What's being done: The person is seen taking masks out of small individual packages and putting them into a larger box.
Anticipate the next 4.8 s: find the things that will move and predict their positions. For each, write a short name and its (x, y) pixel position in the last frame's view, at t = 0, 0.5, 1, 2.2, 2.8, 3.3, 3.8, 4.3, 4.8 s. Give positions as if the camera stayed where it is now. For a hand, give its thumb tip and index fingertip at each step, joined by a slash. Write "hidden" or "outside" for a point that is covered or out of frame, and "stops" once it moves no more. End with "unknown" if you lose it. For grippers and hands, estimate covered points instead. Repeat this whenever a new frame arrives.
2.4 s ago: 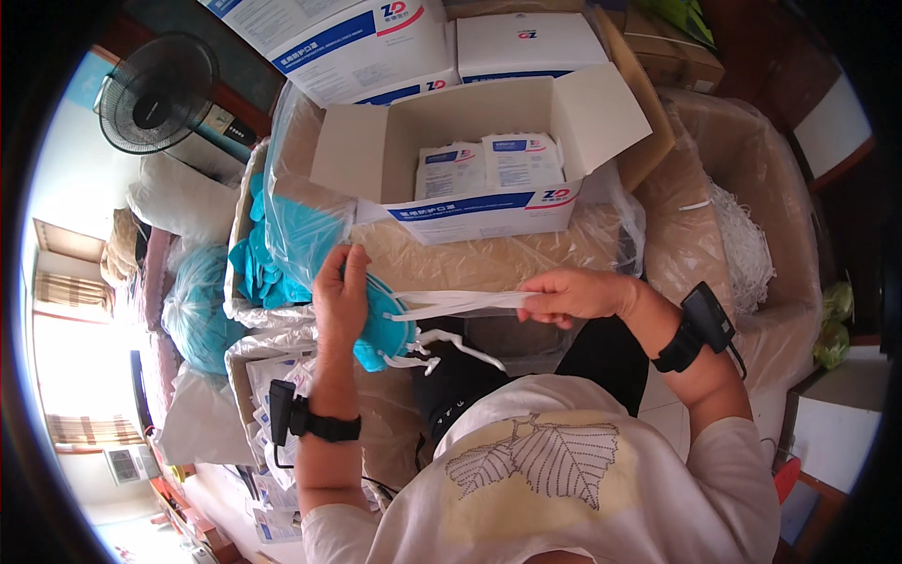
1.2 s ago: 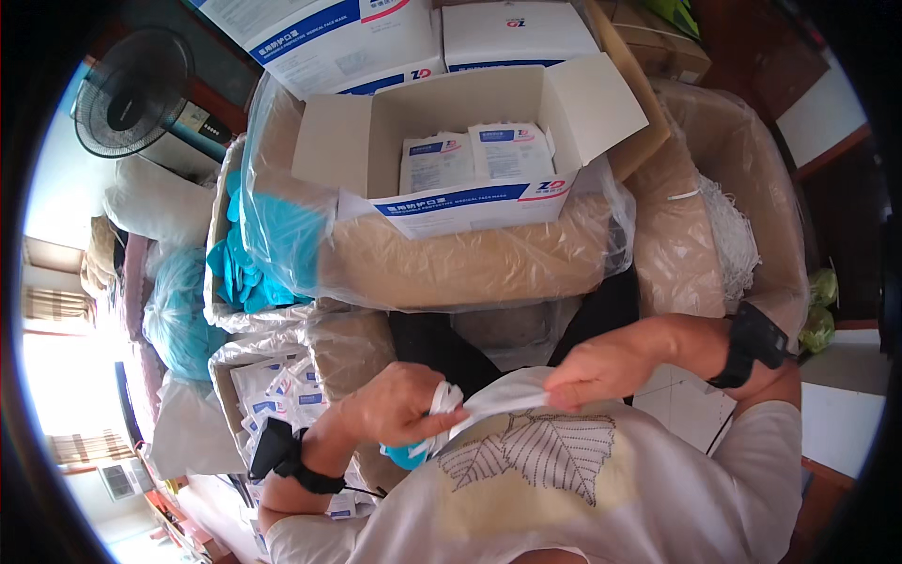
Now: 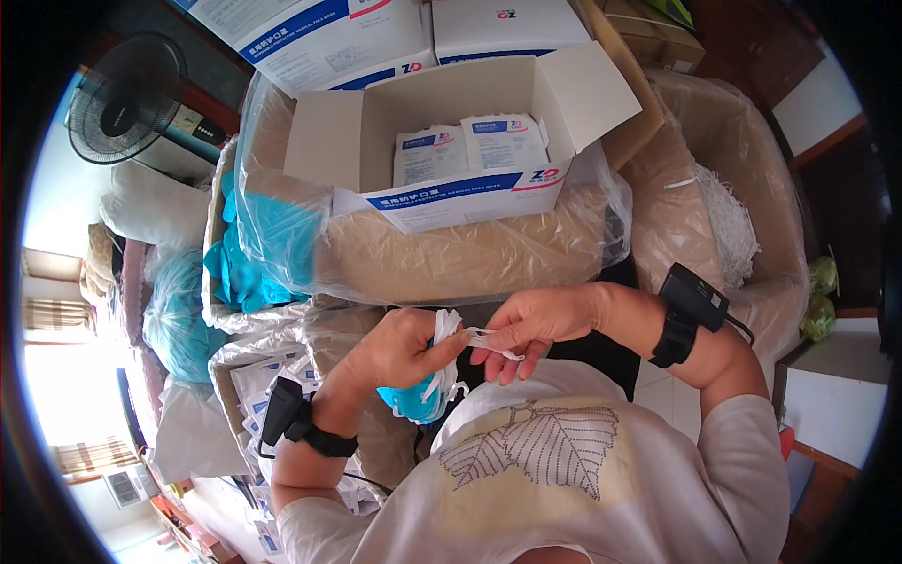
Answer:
stack of teal folded masks: (414, 398) (397, 446) (328, 370) (257, 294) (439, 414) (435, 425) (434, 442) (430, 448) (430, 389)
bunch of white elastic straps: (472, 341) (495, 404) (298, 281) (198, 206) (480, 315) (461, 345) (480, 372) (492, 386) (427, 326)
bunch of white elastic straps: hidden hidden (372, 377) (377, 330) hidden hidden hidden hidden hidden
left hand: (462, 341)/(447, 348) (439, 416)/(416, 415) (275, 306)/(298, 321) (182, 231)/(209, 233) (486, 365)/(479, 357) (475, 369)/(482, 385) (501, 408)/(514, 402) (513, 430)/(504, 433) (426, 332)/(447, 337)
right hand: (487, 336)/(486, 364) (584, 397)/(597, 399) (596, 312)/(588, 324) (441, 352)/(439, 370) (472, 340)/(481, 350) (483, 373)/(501, 389) (531, 397)/(562, 397) (608, 403)/(637, 406) (582, 341)/(585, 352)

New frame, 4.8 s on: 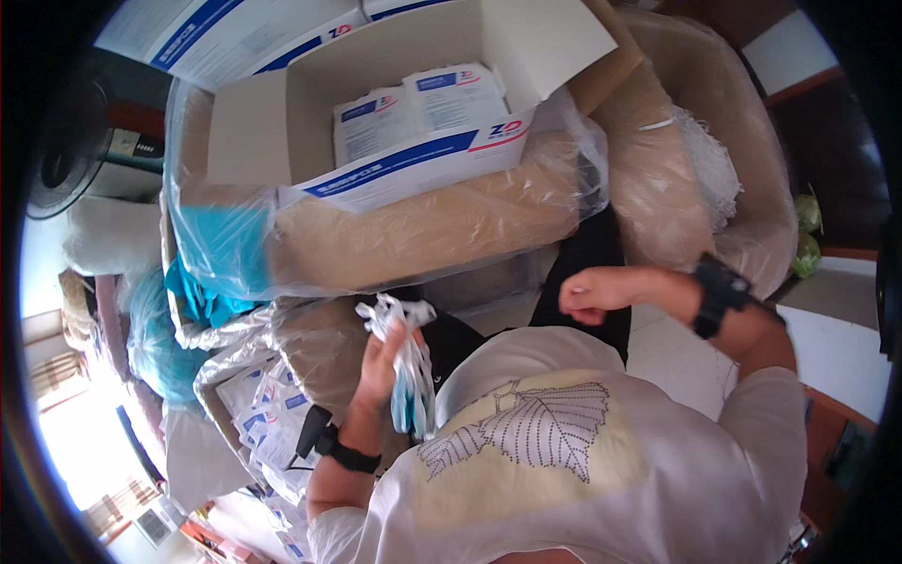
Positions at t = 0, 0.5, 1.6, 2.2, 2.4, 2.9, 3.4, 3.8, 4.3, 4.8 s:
stack of teal folded masks: (410, 384) (372, 351) (339, 267) (363, 314) (374, 314) (397, 309) (447, 331) (446, 332) (453, 353) (432, 356)
bunch of white elastic straps: (395, 316) (371, 285) (396, 268) (401, 276) (404, 267) (433, 255) (438, 254) (444, 257) (455, 213) (409, 207)
left hand: (395, 324)/(418, 323) (320, 268)/(347, 279) (233, 231)/(284, 231) (272, 267)/(314, 268) (298, 271)/(321, 272) (335, 274)/(354, 277) (412, 278)/(408, 249) (415, 303)/(395, 268) (414, 304)/(428, 310) (399, 301)/(406, 311)
right hand: (566, 305)/(570, 316) (486, 280)/(488, 281) (349, 315)/(336, 247) (390, 313)/(367, 283) (392, 296)/(379, 277) (432, 243)/(413, 270) (424, 251)/(419, 278) (428, 248)/(428, 278) (449, 209)/(445, 246) (397, 227)/(399, 258)

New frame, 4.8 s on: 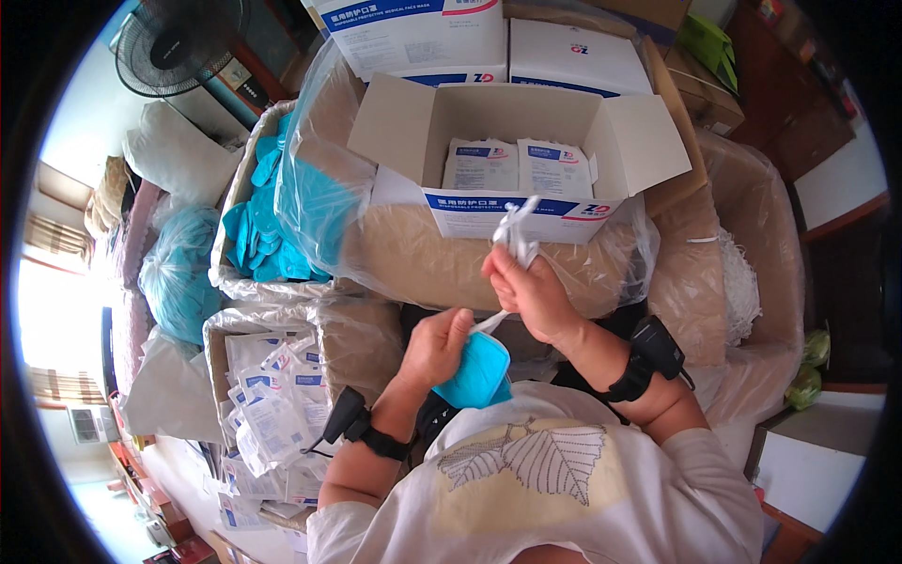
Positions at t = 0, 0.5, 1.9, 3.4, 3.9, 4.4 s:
stack of teal folded masks: (476, 372) (458, 358) (462, 357) (349, 289) (354, 287) (451, 293)
bunch of white elastic straps: (516, 240) (469, 290) (497, 272) (666, 256) (743, 209) hidden
bunch of white elastic straps: hidden hidden hidden (385, 205) (491, 298) (531, 277)
left hand: (468, 315)/(465, 328) (456, 307)/(454, 310) (435, 292)/(454, 309) (289, 268)/(320, 270) (348, 190)/(362, 236) (458, 190)/(471, 239)
right hand: (501, 252)/(492, 276) (471, 310)/(465, 300) (475, 291)/(468, 312) (597, 252)/(596, 286) (742, 209)/(729, 208) (517, 327)/(512, 222)

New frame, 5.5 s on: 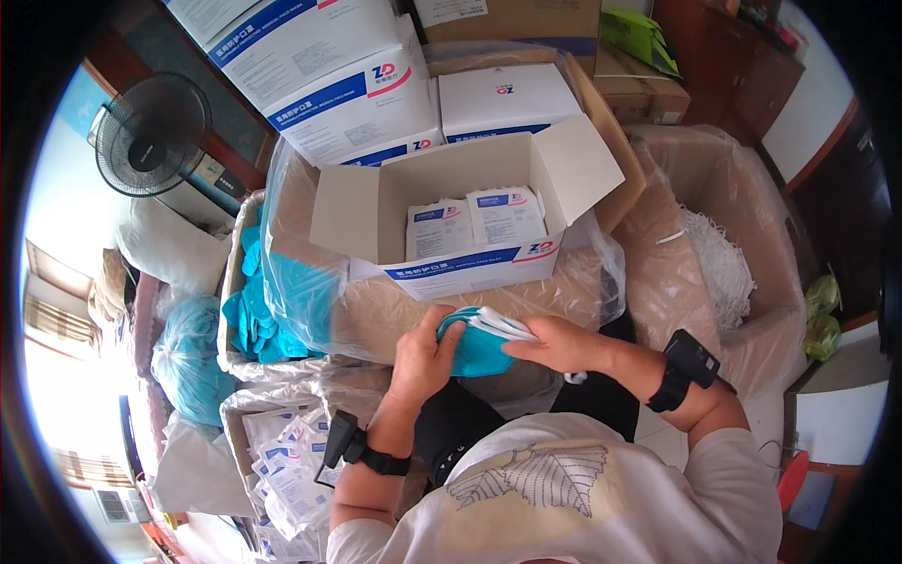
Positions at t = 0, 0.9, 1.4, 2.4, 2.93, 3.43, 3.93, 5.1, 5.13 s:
stack of teal folded masks: (476, 347) (474, 394) (482, 331) (465, 305) (411, 384) (409, 399) (267, 378) (307, 413) (299, 411)
bunch of white elastic straps: (505, 327) (511, 297) (537, 240) (542, 196) (628, 331) (581, 352) (683, 312) hidden hidden
open white and blue mask box: (468, 221) (468, 221) (468, 221) (468, 221) (468, 221) (468, 221) (468, 221) (500, 296) (505, 288)
left hand: (463, 326)/(457, 315) (462, 357)/(467, 342) (480, 300)/(474, 288) (455, 271)/(454, 247) (402, 358)/(408, 340) (415, 366)/(411, 351) (251, 351)/(256, 353) (276, 419)/(283, 407) (269, 417)/(276, 404)
right hand: (505, 349)/(514, 350) (505, 336)/(507, 332) (509, 266)/(520, 267) (524, 243)/(545, 244) (641, 350)/(656, 346) (573, 373)/(598, 395) (684, 319)/(693, 338) (583, 225)/(585, 220) (585, 213)/(586, 211)

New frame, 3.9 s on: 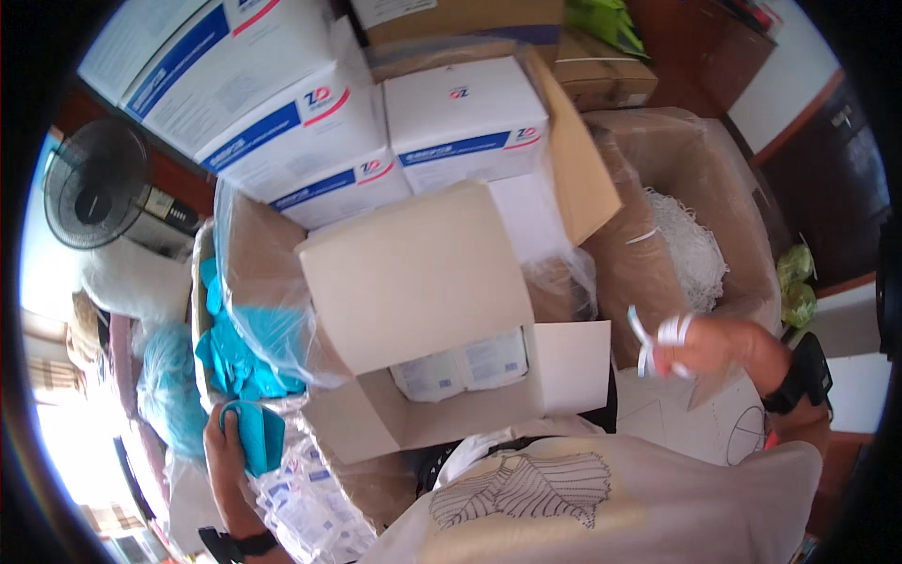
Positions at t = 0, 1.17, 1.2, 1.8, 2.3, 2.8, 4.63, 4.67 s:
stack of teal folded masks: (255, 436) (298, 454) (291, 454) (205, 365) hidden hidden hidden hidden
open white and blue mask box: (454, 352) (465, 326) (468, 317) (438, 211) (410, 214) (418, 210) (435, 205) (435, 205)
stack of sealed mask packets: (492, 360) (492, 360) (492, 360) (492, 360) (492, 360) (492, 360) (447, 189) (449, 185)
left hand: (233, 414)/(238, 412) (271, 466)/(275, 452) (264, 465)/(267, 449) (206, 339)/(210, 343) (389, 307)/(382, 277) (438, 278)/(435, 263) (429, 224)/(417, 181) (428, 222)/(419, 178)
right hand: (660, 349)/(668, 364) (552, 248)/(553, 240) (553, 234)/(554, 229) (522, 154)/(533, 145) (495, 149)/(488, 129) (436, 190)/(402, 192) (474, 156)/(458, 141) (476, 156)/(458, 138)

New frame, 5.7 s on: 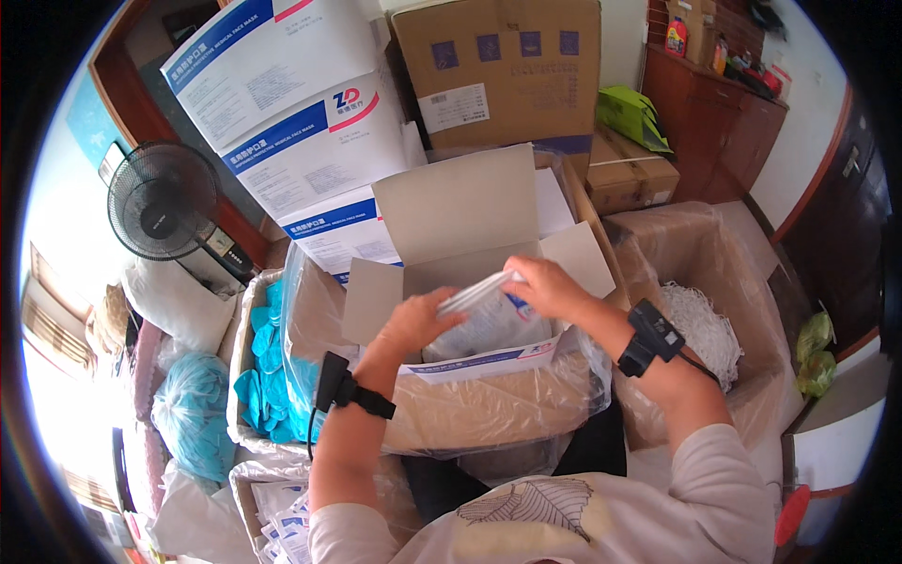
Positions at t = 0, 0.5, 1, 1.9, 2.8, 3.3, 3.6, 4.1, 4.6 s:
stack of sealed mask packets: (486, 313) (472, 366) (466, 490) (475, 500) (464, 489) (458, 415) (459, 329) (456, 440) (372, 446)
left hand: (465, 316)/(453, 292) (467, 345)/(458, 322) (487, 475)/(484, 468) (462, 467)/(463, 467) (454, 465)/(450, 463) (440, 382)/(436, 380) (442, 287)/(441, 273) (471, 396)/(465, 394) (318, 410)/(330, 407)
right hand: (506, 286)/(510, 270) (514, 333)/(524, 310) (512, 478)/(531, 462) (505, 464)/(512, 443) (491, 460)/(495, 438) (483, 390)/(489, 370) (490, 295)/(482, 284) (487, 409)/(505, 396) (534, 516)/(544, 507)

